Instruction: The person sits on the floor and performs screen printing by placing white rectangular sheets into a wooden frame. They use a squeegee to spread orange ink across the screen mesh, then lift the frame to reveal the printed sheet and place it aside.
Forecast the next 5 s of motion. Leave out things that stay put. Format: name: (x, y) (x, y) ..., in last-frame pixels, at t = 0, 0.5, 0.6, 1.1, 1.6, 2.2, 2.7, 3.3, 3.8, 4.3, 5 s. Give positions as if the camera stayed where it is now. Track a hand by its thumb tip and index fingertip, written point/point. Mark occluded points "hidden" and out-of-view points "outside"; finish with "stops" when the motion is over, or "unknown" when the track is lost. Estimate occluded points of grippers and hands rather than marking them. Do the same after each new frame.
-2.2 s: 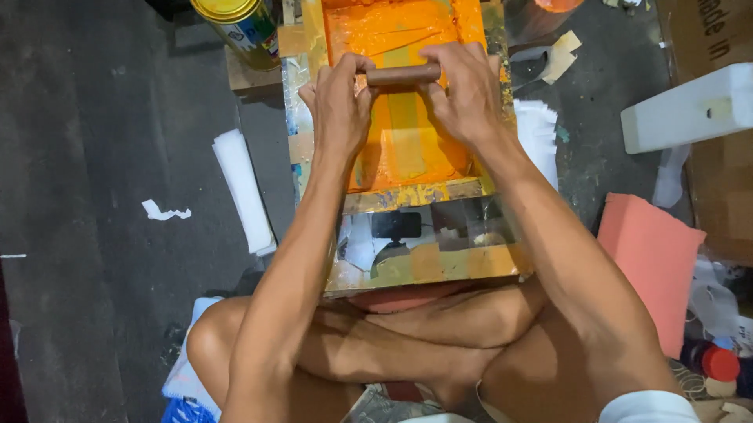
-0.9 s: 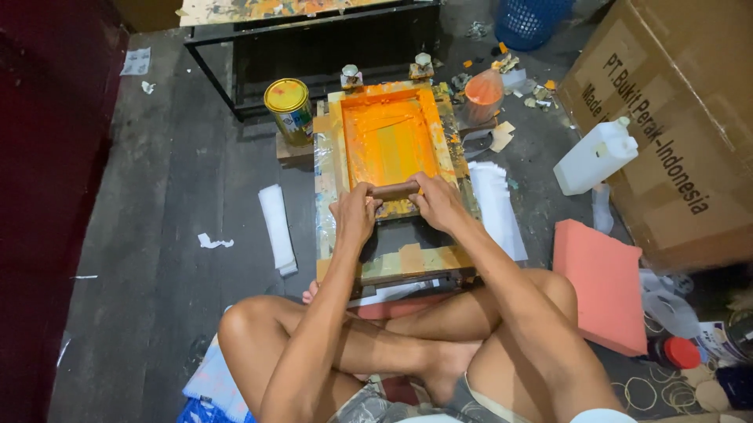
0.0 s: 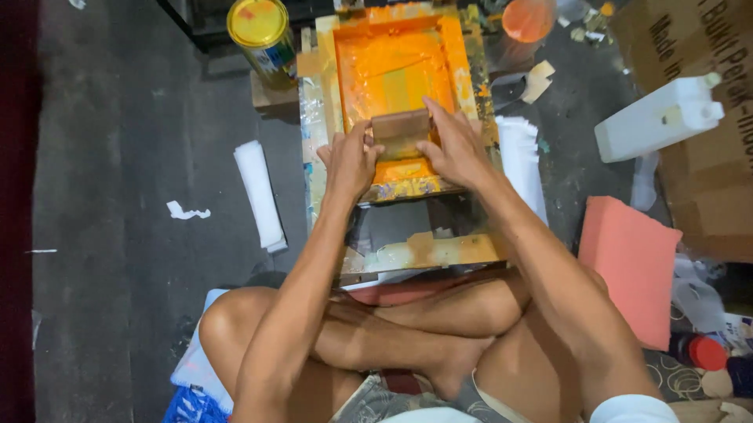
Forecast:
wooden squeegee: (401, 129) (395, 84) (395, 89) (401, 143) (400, 161) (400, 162) (400, 167) (463, 133) (474, 139) stops
left hand: (381, 150)/(372, 126) (370, 97)/(365, 82) (361, 98)/(365, 84) (375, 156)/(374, 142) (387, 177)/(377, 172) (389, 180)/(378, 177) (389, 181)/(380, 174) (417, 167)/(412, 150) (419, 183)/(419, 166) (446, 226)/(452, 213) (368, 211)/(330, 181)
right hand: (420, 146)/(425, 99) (415, 90)/(417, 61) (414, 87)/(411, 75) (427, 149)/(421, 137) (419, 172)/(418, 154) (418, 173)/(421, 159) (419, 181)/(421, 167) (458, 157)/(480, 156) (485, 164)/(507, 151) (501, 208)/(497, 218) (455, 221)/(455, 211)

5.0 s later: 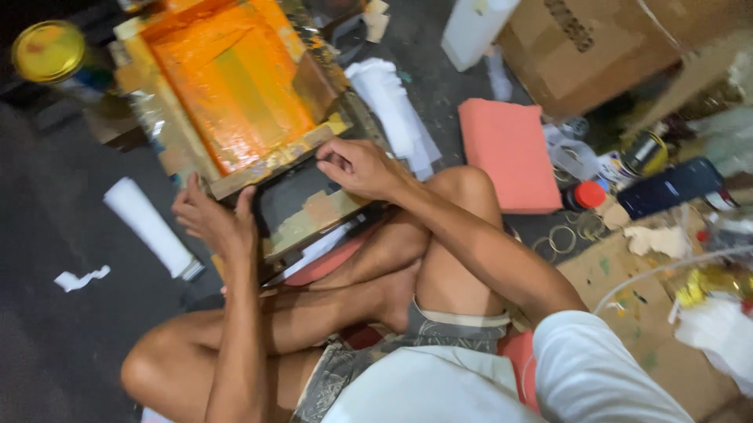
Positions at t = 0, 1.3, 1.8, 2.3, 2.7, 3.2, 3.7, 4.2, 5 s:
wooden printing screen with orange ink: (233, 85) (237, 82) (215, 51) (219, 57) (228, 70) (238, 88) stops
white rectangular strip: hidden hidden (274, 152) (272, 161) (277, 170) (125, 140) (117, 213) (151, 227) (151, 227)
left hand: (252, 193)/(194, 177) (245, 189)/(203, 181) (186, 144)/(143, 143) (201, 154)/(155, 152) (219, 169)/(174, 165) (78, 213)/(124, 214) (110, 225)/(87, 226) (154, 249)/(150, 246) (385, 120)/(392, 113)
right hand: (322, 164)/(319, 156) (318, 175)/(324, 175) (290, 183)/(298, 184) (299, 191)/(283, 179) (314, 166)/(280, 160) (126, 114)/(69, 102) (147, 261)/(131, 262) (165, 255)/(150, 254) (409, 118)/(406, 114)

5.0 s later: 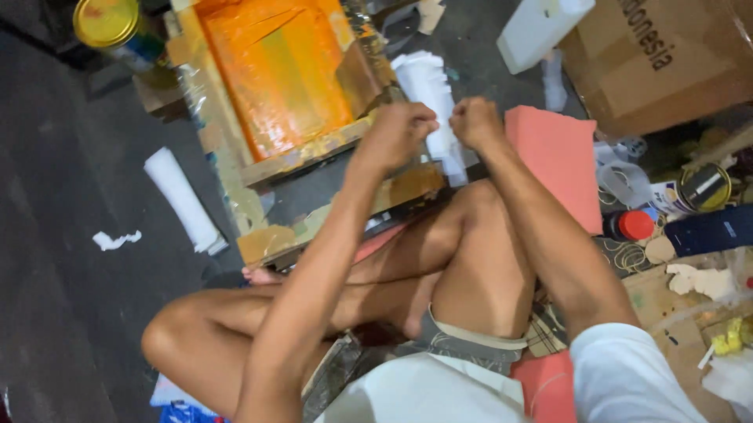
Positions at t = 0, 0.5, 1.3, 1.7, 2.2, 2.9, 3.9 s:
white rectangular strip: (431, 106) (438, 96) (483, 87) (440, 170) (408, 190) (367, 190) (327, 232)
left hand: (434, 124)/(441, 117) (443, 116)/(445, 110) (436, 125)/(439, 108) (455, 163)/(451, 146) (355, 200)/(360, 199) (331, 208)/(337, 208) (336, 211)/(342, 213)
right hand: (455, 118)/(453, 114) (454, 135)/(460, 131) (480, 110)/(480, 117) (452, 153)/(448, 165) (429, 168)/(422, 159) (388, 153)/(387, 164) (362, 179)/(353, 177)

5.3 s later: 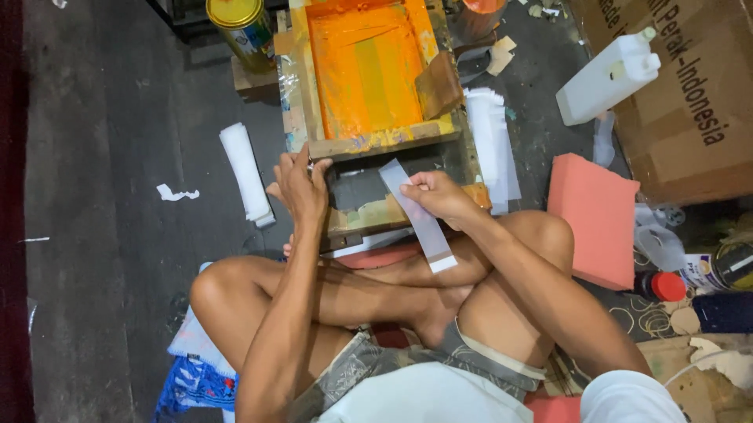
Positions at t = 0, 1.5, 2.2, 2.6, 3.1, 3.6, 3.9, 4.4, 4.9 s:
wooden squeegee: (439, 86) (439, 86) (439, 86) (436, 92) (370, 50) (363, 74) (374, 121) (379, 133) (369, 76)
wooden printing screen with orange ink: (369, 68) (368, 9) (369, 58) (369, 71) stops
white rectangular strip: (418, 215) (375, 114) (384, 150) hidden hidden hidden hidden hidden hidden
left hand: (327, 158)/(310, 146) (291, 60)/(281, 55) (326, 149)/(304, 136) (331, 167)/(312, 152) (349, 70)/(337, 33) (344, 87)/(354, 72) (349, 134)/(360, 119) (353, 150)/(360, 133) (349, 87)/(342, 79)
right hand: (401, 187)/(403, 192) (384, 168)/(380, 164) (418, 155)/(409, 146) (429, 107)/(456, 87) (384, 58)/(376, 49) (379, 73)/(367, 65) (386, 124)/(377, 116) (391, 136)/(384, 125) (376, 85)/(375, 54)

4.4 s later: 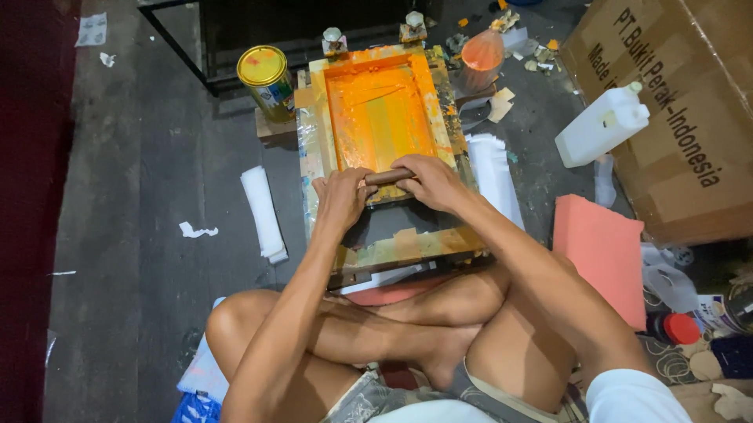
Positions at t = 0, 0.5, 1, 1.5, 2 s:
wooden squeegee: (388, 177) (378, 124) (374, 97) (389, 162) (389, 165)
left hand: (364, 192)/(371, 177) (361, 136)/(355, 129) (348, 115)/(353, 106) (369, 175)/(365, 165) (370, 174)/(364, 168)
right hand: (399, 180)/(392, 170) (386, 135)/(385, 108) (386, 103)/(385, 93) (400, 167)/(402, 153) (401, 169)/(397, 145)

